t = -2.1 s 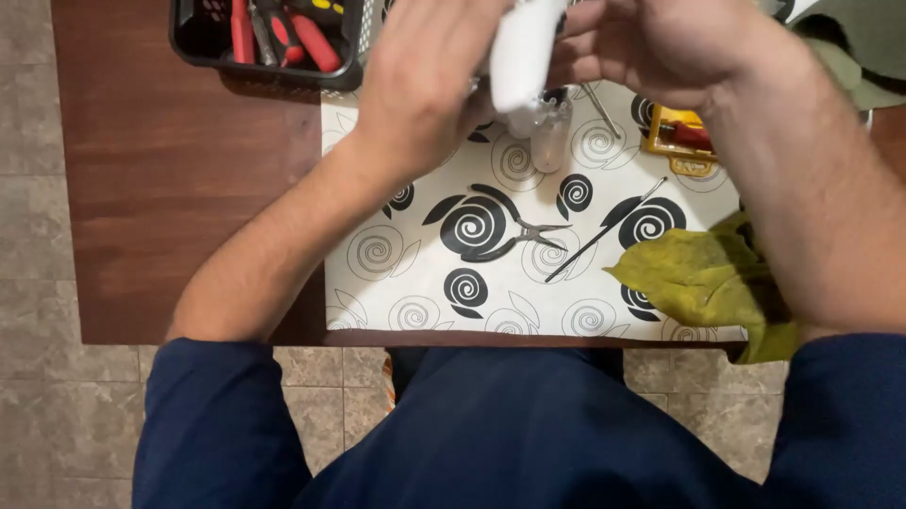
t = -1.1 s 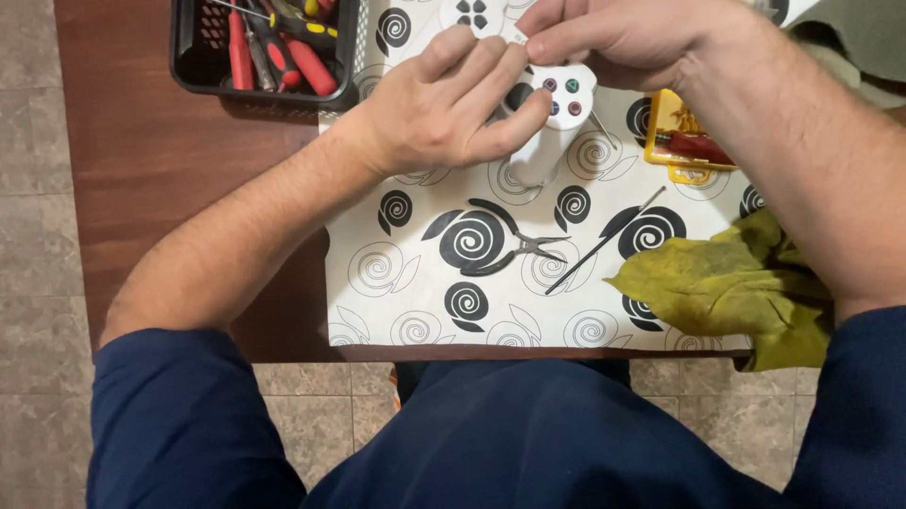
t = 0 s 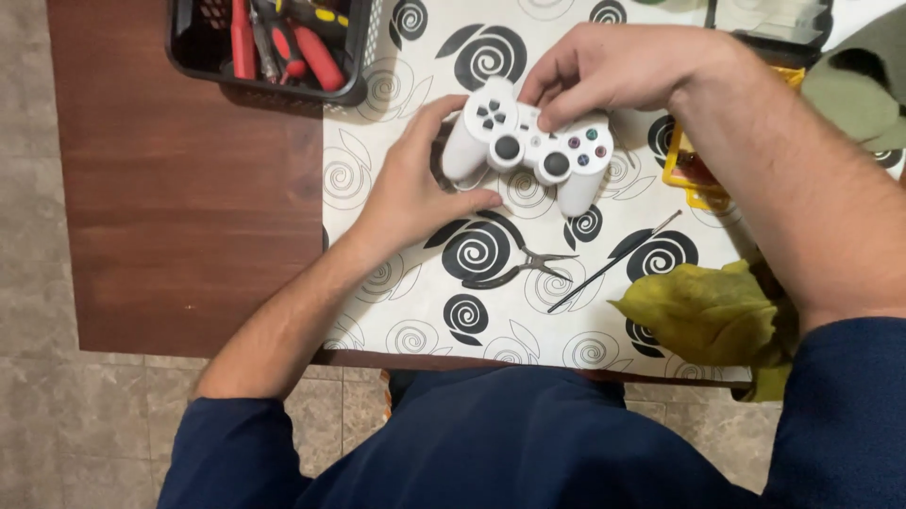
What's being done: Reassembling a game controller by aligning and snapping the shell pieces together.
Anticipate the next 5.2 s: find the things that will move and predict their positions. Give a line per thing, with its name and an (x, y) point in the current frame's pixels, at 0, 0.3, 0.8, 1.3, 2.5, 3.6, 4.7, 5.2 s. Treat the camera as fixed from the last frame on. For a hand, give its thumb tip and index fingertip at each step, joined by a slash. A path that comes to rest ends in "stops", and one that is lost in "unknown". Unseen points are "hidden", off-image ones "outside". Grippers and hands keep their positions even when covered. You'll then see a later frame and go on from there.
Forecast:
white controller front half with buttons and circuit board: (535, 141) (540, 165) (549, 204) (554, 215) (549, 220) (550, 225) (551, 191) (553, 200)
white controller back shell: (507, 173) (534, 211) (543, 278) (546, 277) (544, 277) (553, 265) (554, 233) (558, 236)
left hand: (499, 202)/(467, 101) (489, 205)/(482, 122) (498, 244)/(488, 169) (495, 286)/(490, 164) (501, 287)/(502, 186) (497, 285)/(504, 194) (511, 267)/(496, 186) (464, 215)/(503, 203)
right hand: (544, 129)/(516, 120) (547, 155)/(524, 152) (560, 194)/(533, 189) (558, 204)/(535, 194) (550, 210)/(529, 194) (609, 246)/(607, 221) (619, 222)/(621, 152) (622, 207)/(618, 161)

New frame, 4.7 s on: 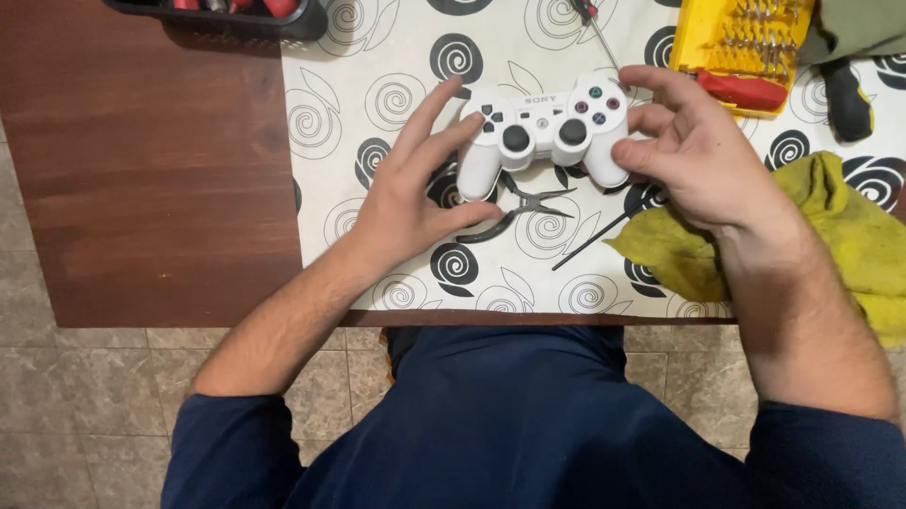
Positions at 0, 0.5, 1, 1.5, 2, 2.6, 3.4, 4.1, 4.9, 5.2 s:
white controller front half with buttons and circuit board: (542, 124) (545, 132) (535, 120) (536, 126) (534, 127) (541, 135) (532, 139) (565, 138) stops
white controller back shell: (544, 157) (546, 158) (537, 142) (537, 147) (537, 149) (544, 158) (534, 161) (563, 99) (566, 120) (563, 115)
left hand: (502, 211)/(479, 118) (446, 153)/(488, 136) (431, 137)/(465, 117) (474, 166)/(471, 123) (487, 174)/(474, 132) (471, 163)/(482, 139) (520, 173)/(505, 119) (504, 177)/(467, 6) (510, 172)/(523, 101) (511, 162)/(515, 95)
right hand: (618, 156)/(619, 77) (621, 137)/(616, 87) (582, 189)/(613, 108) (593, 178)/(607, 122) (591, 173)/(612, 121) (574, 174)/(607, 116) (563, 170)/(589, 119) (615, 70)/(608, 87) (633, 51)/(607, 49) (576, 190)/(602, 69)

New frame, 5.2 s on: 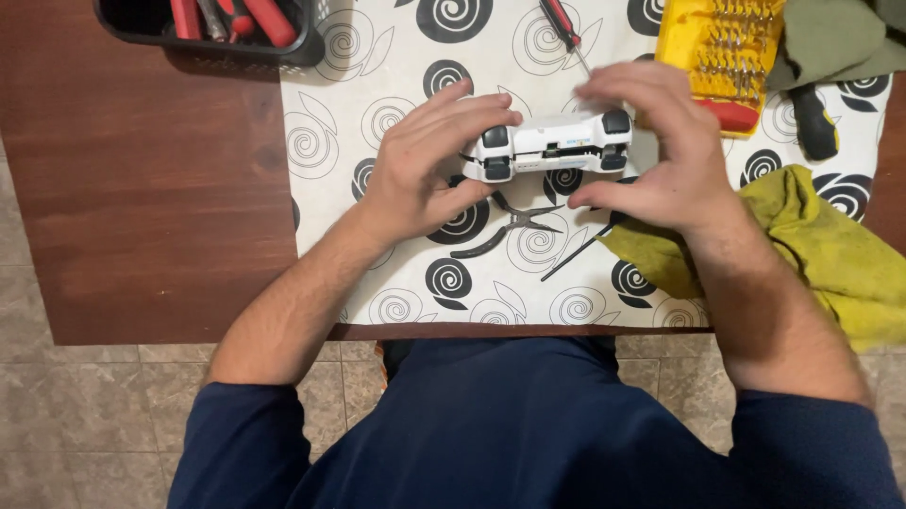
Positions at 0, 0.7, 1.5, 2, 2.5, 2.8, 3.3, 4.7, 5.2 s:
white controller front half with buttons and circuit board: (552, 161) (552, 161) (548, 157) (548, 159) (543, 152) (503, 164) (490, 164) (486, 154) (487, 151)
white controller back shell: (552, 136) (550, 139) (547, 136) (545, 137) (539, 131) (525, 129) (507, 126) (495, 114) (505, 106)
left hand: (504, 180)/(507, 117) (505, 176)/(504, 116) (511, 177)/(503, 111) (512, 177)/(503, 113) (513, 174)/(503, 111) (512, 174)/(499, 110) (515, 173)/(502, 113) (475, 133)/(484, 95) (472, 129)/(486, 100)
right hand: (566, 206)/(588, 93) (558, 173)/(581, 118) (566, 166)/(580, 113) (566, 173)/(579, 110) (537, 194)/(571, 117) (514, 180)/(519, 147) (495, 155)/(508, 147) (492, 150)/(501, 129) (494, 147)/(500, 124)

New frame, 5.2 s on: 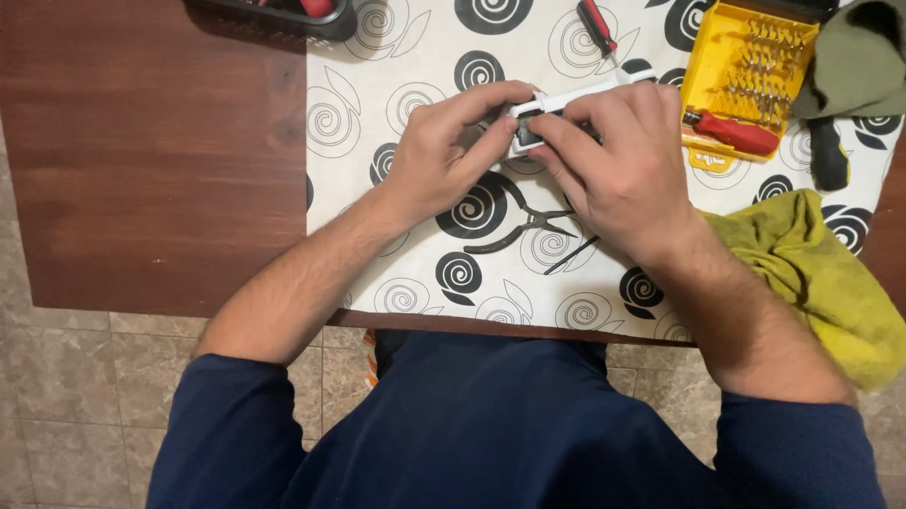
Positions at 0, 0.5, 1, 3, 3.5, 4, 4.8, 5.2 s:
white controller front half with buttons and circuit board: (527, 146) (562, 131) (559, 110) (501, 24) stops
white controller back shell: (558, 100) (561, 108) (561, 141) (553, 117) (577, 97) (578, 142) (591, 162) (569, 178)
left hand: (510, 122)/(528, 94) (530, 155)/(530, 94) (503, 90)/(497, 72) (464, 92)/(464, 70) (539, 142)/(549, 106) (540, 166)/(549, 152) (555, 177)/(548, 156) (549, 166)/(558, 152)
right hand: (532, 142)/(539, 119) (534, 142)/(590, 96) (612, 125)/(634, 47) (724, 115)/(608, 98) (606, 384)/(546, 386) (583, 416)/(545, 405) (539, 180)/(545, 128) (560, 182)/(556, 109)

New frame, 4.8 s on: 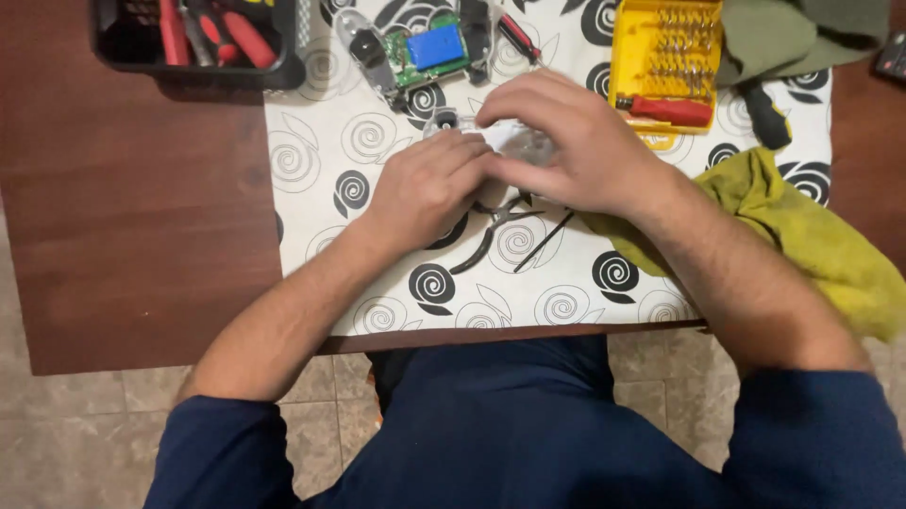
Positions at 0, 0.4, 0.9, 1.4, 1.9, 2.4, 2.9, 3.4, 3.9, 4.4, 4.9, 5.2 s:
white controller back shell: (498, 141) (499, 164) (478, 155) (480, 172) (480, 159) (480, 158) (479, 166) (477, 163) stops
black-handled needle-nose pliers: (495, 216) (495, 216) (479, 248) (464, 278) (484, 247) stops
left hand: (505, 176)/(494, 157) (499, 167)/(504, 152) (530, 231)/(523, 194) (507, 240)/(511, 229) (441, 118)/(434, 81) (443, 126)/(443, 108) (443, 132)/(450, 108) (431, 120)/(444, 111) (425, 100)/(430, 106) (435, 113)/(435, 112) stops
right hand: (481, 177)/(476, 126) (514, 182)/(495, 113) (514, 175)/(489, 98) (514, 184)/(481, 117) (520, 179)/(497, 95) (518, 180)/(503, 98) (514, 184)/(496, 108) (518, 182)/(500, 100) (514, 179)/(499, 98) stops

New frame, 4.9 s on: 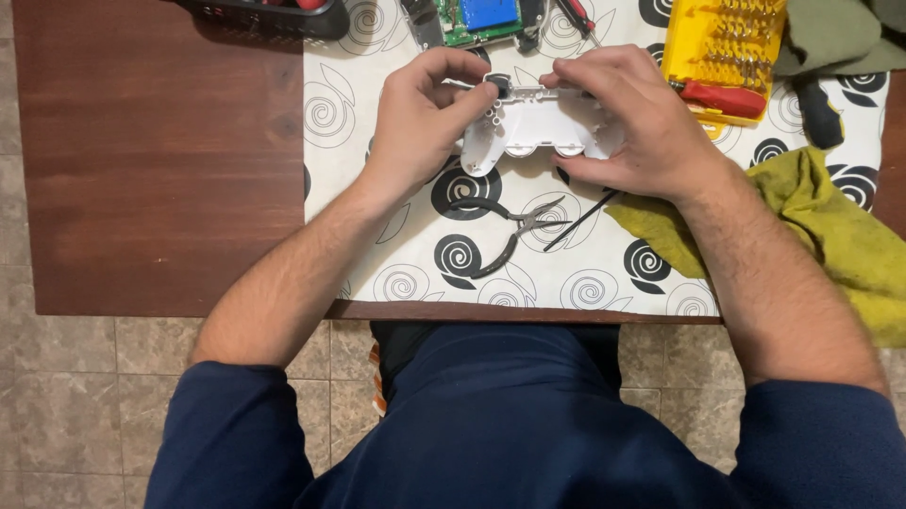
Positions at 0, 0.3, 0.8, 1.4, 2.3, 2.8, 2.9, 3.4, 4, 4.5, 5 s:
white controller front half with buttons and circuit board: (480, 14) (480, 14) (480, 14) (480, 14) (480, 14) (480, 14) (480, 14) (517, 18) outside outside (522, 23)
white controller back shell: (535, 120) (533, 122) (529, 127) (530, 140) (534, 136) (534, 136) (534, 136) (534, 136) (542, 117) (541, 111) (564, 114)
left hand: (491, 88)/(486, 76) (494, 80)/(487, 77) (482, 95)/(486, 76) (478, 106)/(481, 86) (446, 51)/(446, 47) unknown
right hand: (555, 153)/(558, 63) (551, 153)/(557, 63) (546, 163)/(551, 69) (569, 175)/(560, 69) (580, 174)/(585, 79) (583, 187)/(582, 66) (583, 188)/(583, 68) (578, 209)/(585, 91) (582, 187)/(601, 74) (608, 150)/(602, 98) (643, 132)/(627, 110)

